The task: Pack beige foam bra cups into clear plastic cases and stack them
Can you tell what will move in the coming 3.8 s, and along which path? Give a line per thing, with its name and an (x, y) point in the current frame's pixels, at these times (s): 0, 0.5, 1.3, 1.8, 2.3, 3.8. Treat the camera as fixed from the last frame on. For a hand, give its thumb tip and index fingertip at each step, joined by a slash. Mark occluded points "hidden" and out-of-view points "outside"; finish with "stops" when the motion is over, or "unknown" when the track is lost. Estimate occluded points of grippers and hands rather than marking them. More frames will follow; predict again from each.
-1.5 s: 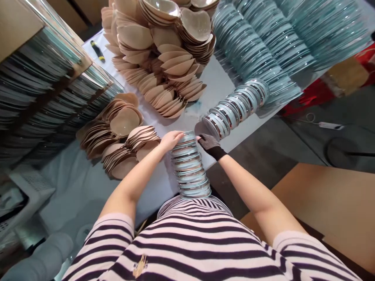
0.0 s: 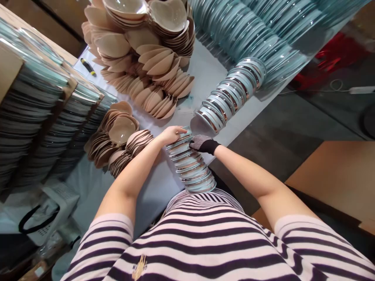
stack of clear cases with beige bra cups: (190, 162) (188, 163) (189, 162) (189, 163) (191, 158) (181, 161)
left hand: (178, 137)/(187, 133) (183, 133)/(186, 125) (182, 138)/(187, 130) (186, 142)/(185, 130) (187, 142)/(184, 131) (176, 158)/(173, 146)

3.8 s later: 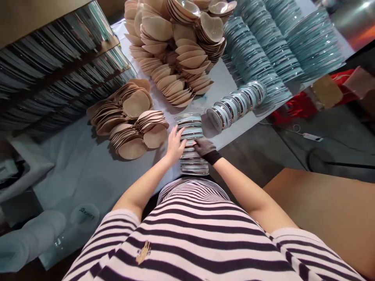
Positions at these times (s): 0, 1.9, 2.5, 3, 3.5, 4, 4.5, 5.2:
stack of clear cases with beige bra cups: (192, 144) (192, 141) (191, 141) (189, 120) (211, 111) stops
stack of clear cases with beige bra cups: (237, 105) (237, 105) (237, 105) (237, 105) (236, 110) (227, 115) (234, 125) (231, 126)
left hand: (187, 141)/(187, 130) (199, 162)/(176, 154) (175, 160)/(180, 156) unknown
right hand: (193, 144)/(193, 145) (180, 128)/(179, 123) (202, 114)/(201, 111) (188, 142)/(180, 124) (261, 82)/(263, 76) (242, 89)/(240, 84) (226, 99)/(222, 93) (232, 106)/(230, 105)

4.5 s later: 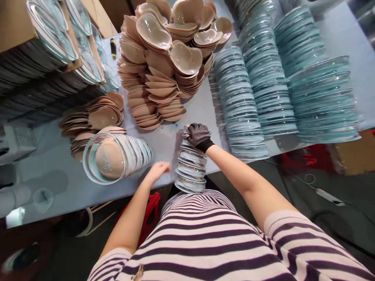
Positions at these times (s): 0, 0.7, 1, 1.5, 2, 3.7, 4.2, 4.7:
left hand: (173, 164)/(173, 166) (195, 125)/(196, 128) (195, 126)/(195, 130) (196, 130)/(195, 131) (196, 132)/(197, 132) (192, 130)/(190, 125) (195, 129)/(192, 130) (194, 129)/(192, 121)
right hand: (186, 134)/(187, 125) (202, 140)/(200, 138) (201, 142)/(200, 140) (201, 141)/(202, 140) (204, 130)/(207, 134) (205, 150)/(202, 146) (202, 150)/(204, 152) (187, 145)/(188, 144)

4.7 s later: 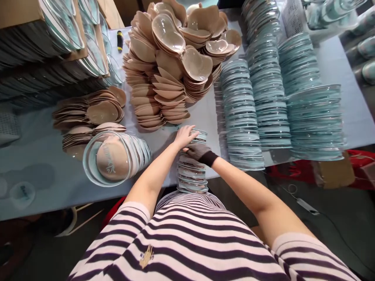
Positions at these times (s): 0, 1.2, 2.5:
left hand: (196, 134)/(195, 126) (195, 138)/(192, 126) (187, 149)/(183, 136)
right hand: (188, 149)/(189, 148) (186, 155)/(189, 153) (189, 162)/(191, 160)

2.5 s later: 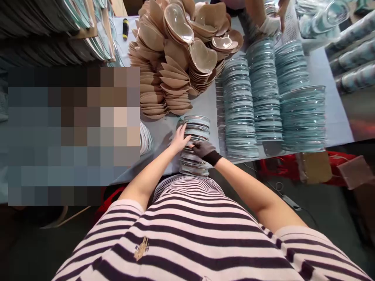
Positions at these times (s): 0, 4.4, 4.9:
stack of clear cases with beige bra cups: (195, 146) outside outside
right hand: (191, 150)/(192, 150) outside outside

